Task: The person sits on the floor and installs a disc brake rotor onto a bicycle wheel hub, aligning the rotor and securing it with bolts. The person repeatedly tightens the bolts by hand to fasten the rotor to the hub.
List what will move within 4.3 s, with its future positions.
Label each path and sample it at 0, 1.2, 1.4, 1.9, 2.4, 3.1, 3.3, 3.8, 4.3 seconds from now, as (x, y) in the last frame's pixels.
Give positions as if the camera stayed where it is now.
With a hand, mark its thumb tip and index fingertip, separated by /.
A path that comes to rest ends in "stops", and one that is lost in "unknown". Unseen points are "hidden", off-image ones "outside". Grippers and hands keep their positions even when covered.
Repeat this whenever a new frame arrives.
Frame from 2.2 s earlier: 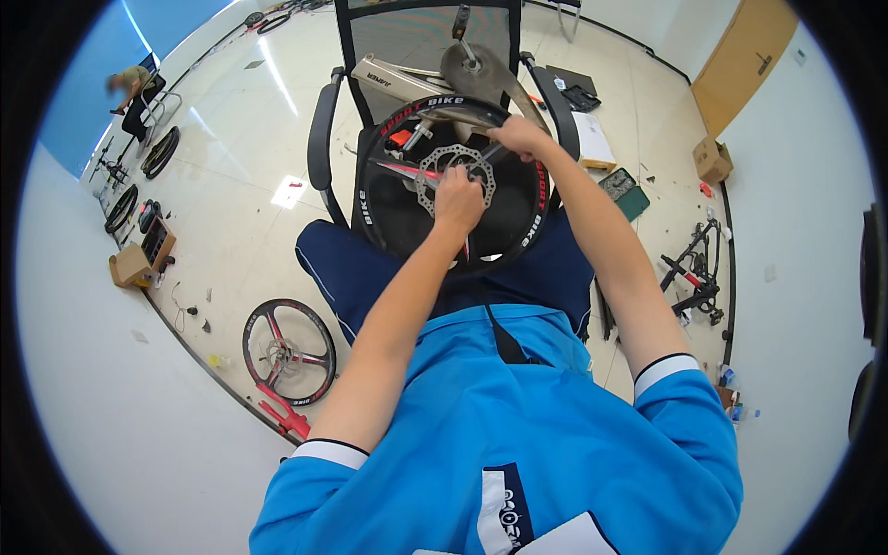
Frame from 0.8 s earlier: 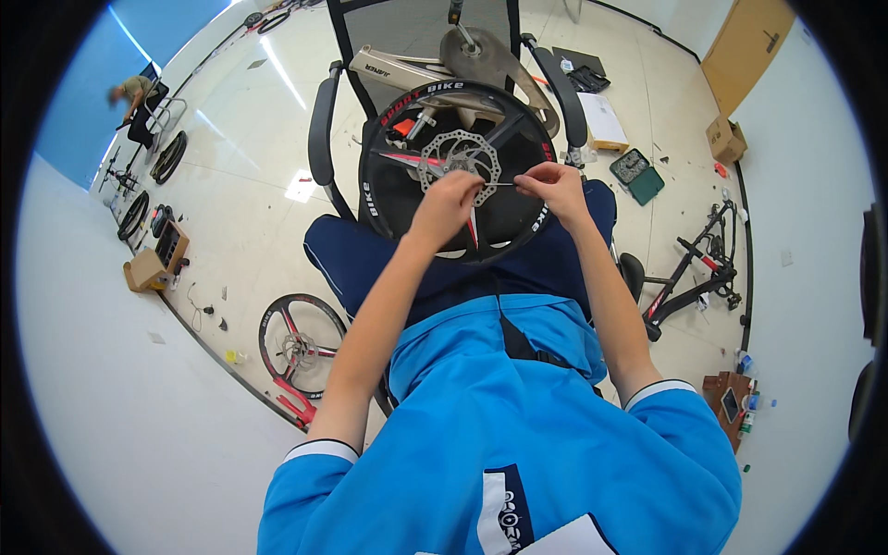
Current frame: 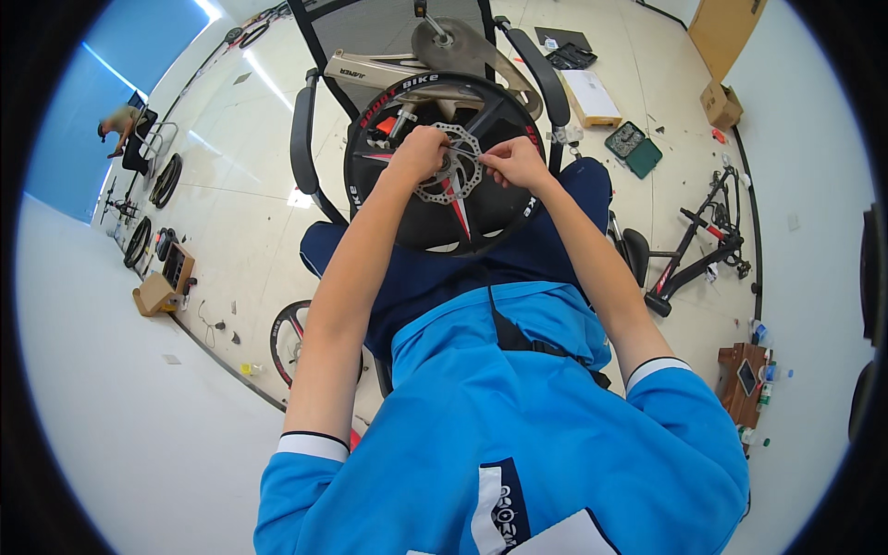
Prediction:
thin metal hex key: (465, 154) (469, 140) (473, 155) (461, 158) (449, 162) stops
small rotor bolt: hidden hidden hidden (444, 183) (439, 156) (451, 150) (449, 152) (445, 163) (446, 160)
left hand: (443, 149)/(448, 145) (445, 151)/(445, 147) (448, 152)/(450, 149) (438, 189)/(441, 180) (436, 162)/(437, 147) (449, 159)/(451, 145) (452, 160)/(452, 149) (453, 165)/(442, 164) (448, 159)/(444, 153)
right hand: (481, 159)/(482, 164) (483, 142)/(486, 139) (489, 159)/(492, 159) (456, 227)/(463, 229) (455, 162)/(457, 160) (452, 167)/(454, 162) stops

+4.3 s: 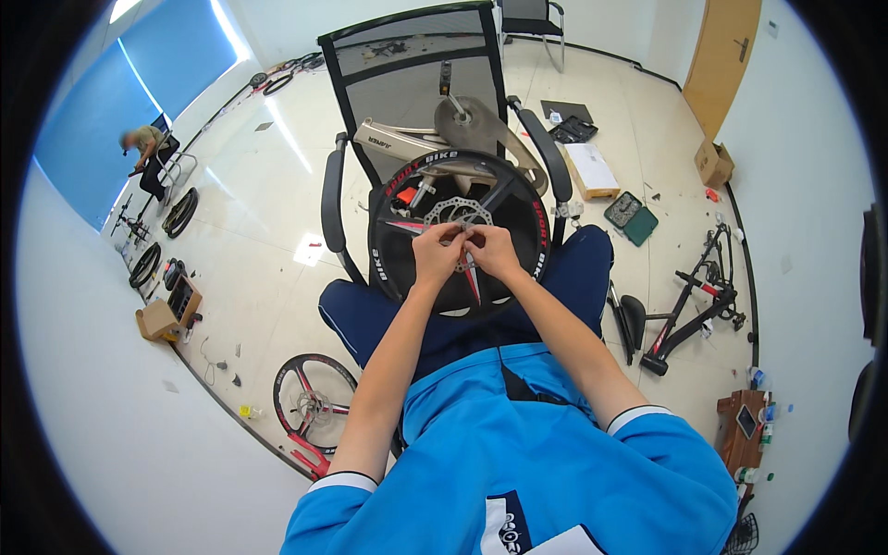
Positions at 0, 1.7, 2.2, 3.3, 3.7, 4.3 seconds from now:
thin metal hex key: (465, 236) (465, 236) (462, 238) (469, 235) (465, 239) (499, 244)
small rotor bolt: (462, 230) (462, 232) (459, 234) (467, 229) (460, 234) (436, 243)
left hand: (464, 230)/(460, 223) (463, 235)/(457, 229) (460, 237)/(459, 229) (467, 232)/(467, 224) (466, 233)/(461, 233) (436, 242)/(433, 247)
right hand: (465, 242)/(467, 235) (468, 243)/(467, 237) (462, 244)/(463, 236) (464, 244)/(464, 239) (465, 250)/(464, 241) (500, 244)/(501, 241)

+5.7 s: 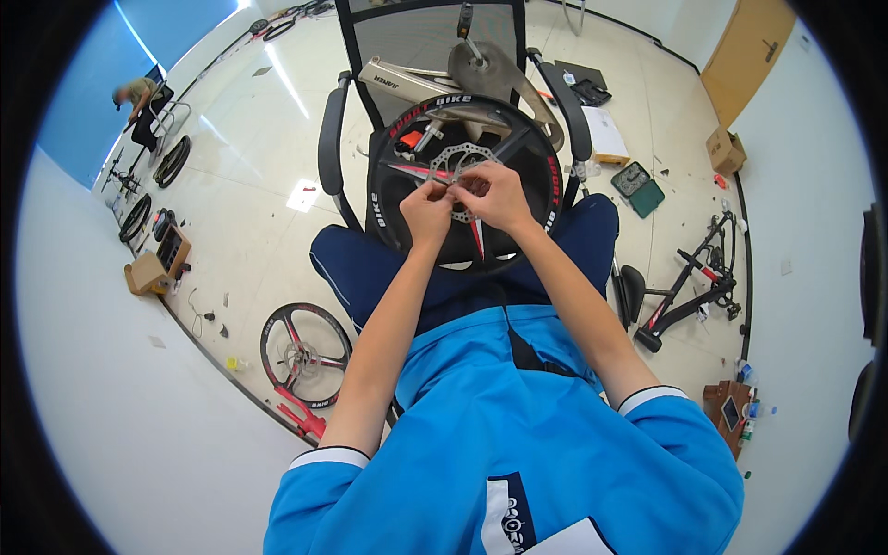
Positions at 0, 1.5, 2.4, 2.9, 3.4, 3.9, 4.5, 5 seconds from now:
thin metal hex key: (454, 183) (456, 177) (457, 181) (458, 179) (490, 160) (477, 169) stops
right hand: (458, 192)/(462, 183) (456, 177)/(461, 175) (461, 188)/(460, 183) (458, 182)/(461, 179) (495, 161)/(494, 161) (482, 172)/(479, 165) (471, 176)/(474, 167) (475, 173)/(475, 167)

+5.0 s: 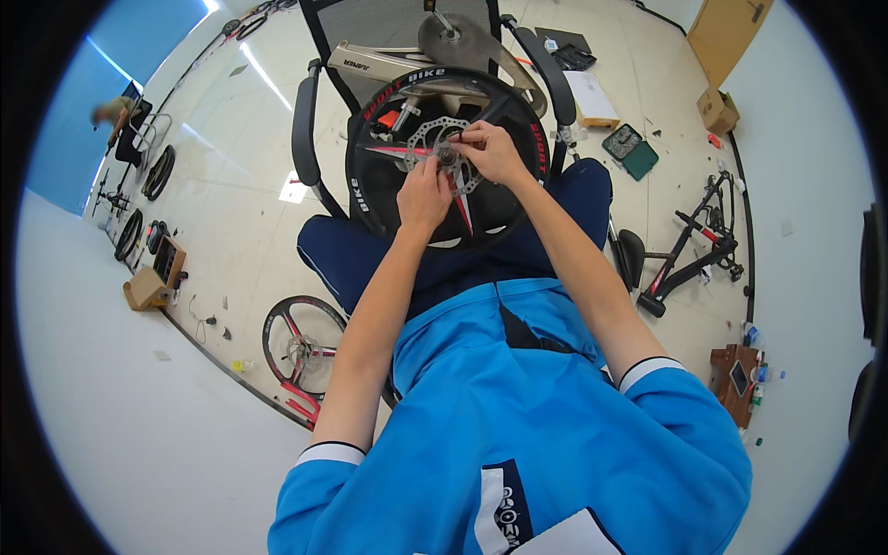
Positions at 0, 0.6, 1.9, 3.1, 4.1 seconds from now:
left hand: (444, 170)/(436, 163) (442, 168)/(433, 174) (515, 201)/(509, 202) (464, 145)/(463, 135) (462, 144)/(456, 136)

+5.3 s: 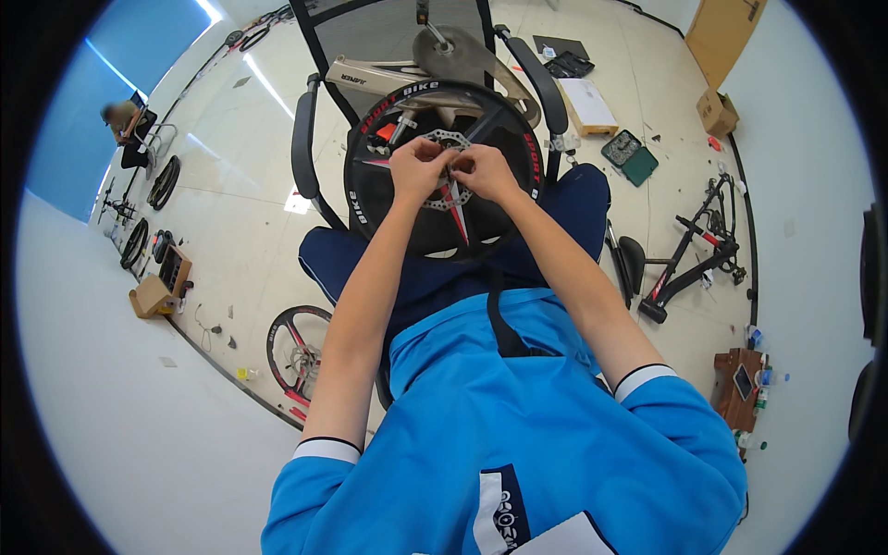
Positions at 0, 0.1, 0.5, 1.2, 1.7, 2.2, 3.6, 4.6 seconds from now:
thin metal hex key: (451, 161) (452, 163) (496, 192) (461, 152) (454, 142) (449, 142) (448, 142) (457, 148)
small rotor bolt: (447, 154) (449, 153) (419, 149) (447, 139) (450, 138) (445, 136) (443, 136) (436, 129)
left hand: (455, 153)/(442, 152) (454, 151)/(441, 151) (421, 150)/(412, 152) (447, 139)/(435, 140) (451, 143)/(448, 130) (445, 141)/(445, 130) (445, 136)/(440, 128) (434, 129)/(424, 130)
right hand: (456, 174)/(459, 163) (454, 173)/(459, 164) (499, 193)/(500, 190) (466, 158)/(466, 151) (447, 152)/(448, 144) (446, 152)/(444, 143) (446, 154)/(443, 143) (465, 151)/(463, 141)

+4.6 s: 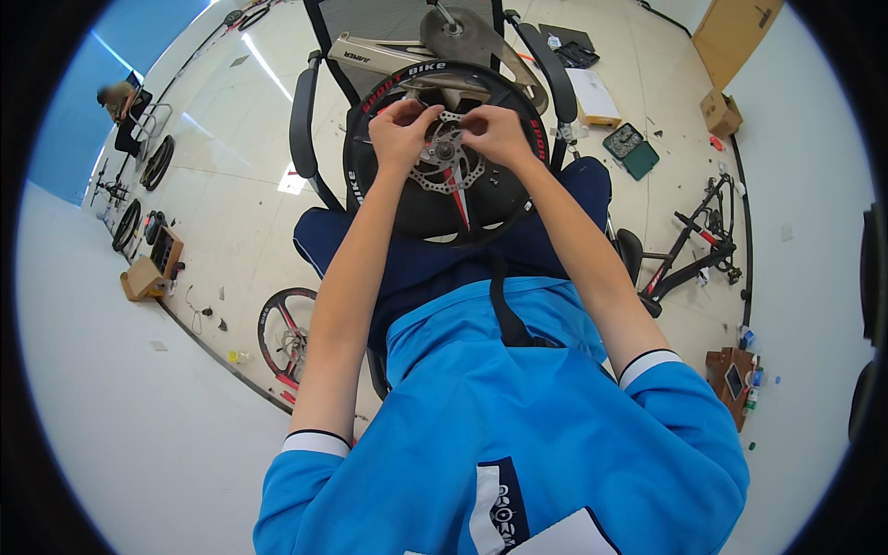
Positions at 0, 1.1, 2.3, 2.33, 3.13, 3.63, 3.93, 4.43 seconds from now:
thin metal hex key: (461, 130) (432, 116) (428, 124) (428, 124) (436, 119) stops
small rotor bolt: (440, 110) (428, 121) (423, 129) (424, 129) (432, 125) stops
left hand: (439, 109)/(428, 110) (437, 124)/(431, 121) (437, 131)/(432, 130) (438, 131)/(431, 132) (443, 135)/(440, 124) stops
right hand: (468, 134)/(467, 124) (432, 120)/(436, 110) (429, 129)/(437, 122) stops

